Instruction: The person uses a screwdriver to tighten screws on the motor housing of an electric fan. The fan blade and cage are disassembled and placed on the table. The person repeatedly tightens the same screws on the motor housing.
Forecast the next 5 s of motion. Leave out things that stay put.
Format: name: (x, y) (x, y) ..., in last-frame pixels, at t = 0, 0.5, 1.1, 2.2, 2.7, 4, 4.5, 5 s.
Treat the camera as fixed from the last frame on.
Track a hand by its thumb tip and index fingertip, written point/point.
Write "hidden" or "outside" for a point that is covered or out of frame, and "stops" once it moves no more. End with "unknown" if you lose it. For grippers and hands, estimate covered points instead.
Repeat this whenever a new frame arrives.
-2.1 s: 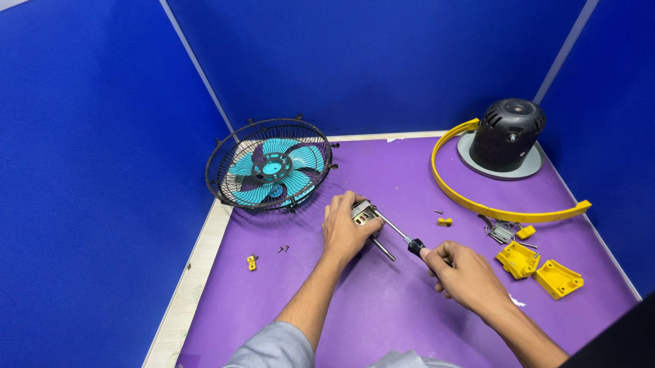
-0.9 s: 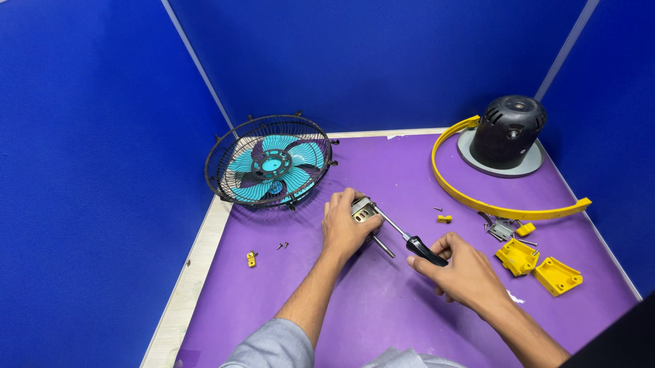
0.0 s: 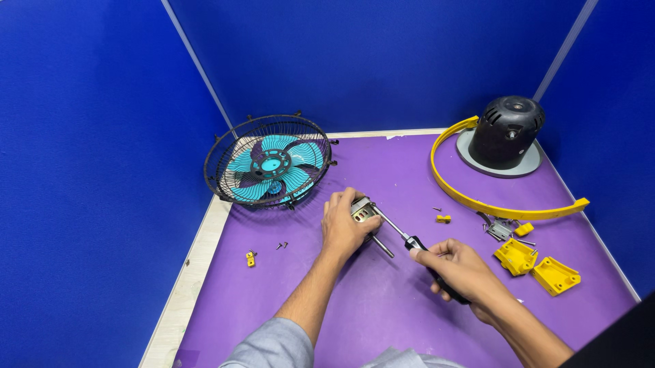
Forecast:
left hand: (379, 221)/(362, 199) (378, 220)/(362, 198) (377, 221)/(363, 197) (372, 232)/(363, 199) stops
right hand: (417, 253)/(427, 264) (420, 252)/(419, 267) (423, 250)/(420, 262) (423, 251)/(414, 266) (421, 258)/(427, 253) (429, 248)/(417, 258) (422, 254)/(426, 245) (423, 250)/(417, 260)

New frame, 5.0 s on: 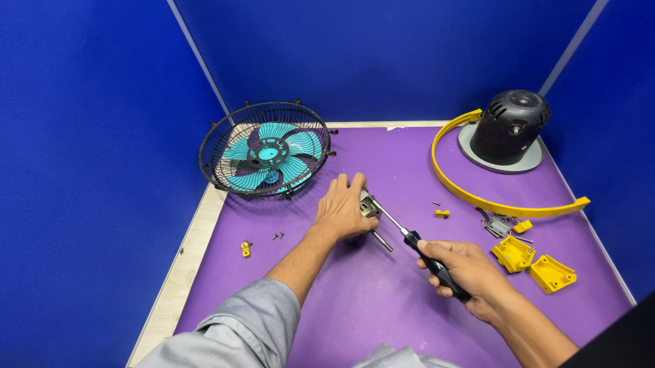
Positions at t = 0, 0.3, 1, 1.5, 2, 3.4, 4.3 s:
black-handled screwdriver: (414, 241) (414, 243) (418, 237) (419, 239) (419, 240) (459, 255) (448, 262)
metal fan motor with shaft: (363, 210) (363, 210) (363, 206) (362, 207) (364, 209) (369, 212) (361, 246)
left hand: (374, 224)/(363, 188) (374, 224)/(362, 188) (375, 223)/(354, 180) (376, 223)/(352, 192) (376, 222)/(354, 191) (377, 203)/(356, 206) (358, 216)/(363, 232)
right hand: (423, 245)/(416, 255) (427, 242)/(418, 252) (423, 250)/(424, 246) (430, 239)/(424, 247) (421, 250)/(429, 248) (459, 267)/(468, 260) (371, 228)/(366, 220)

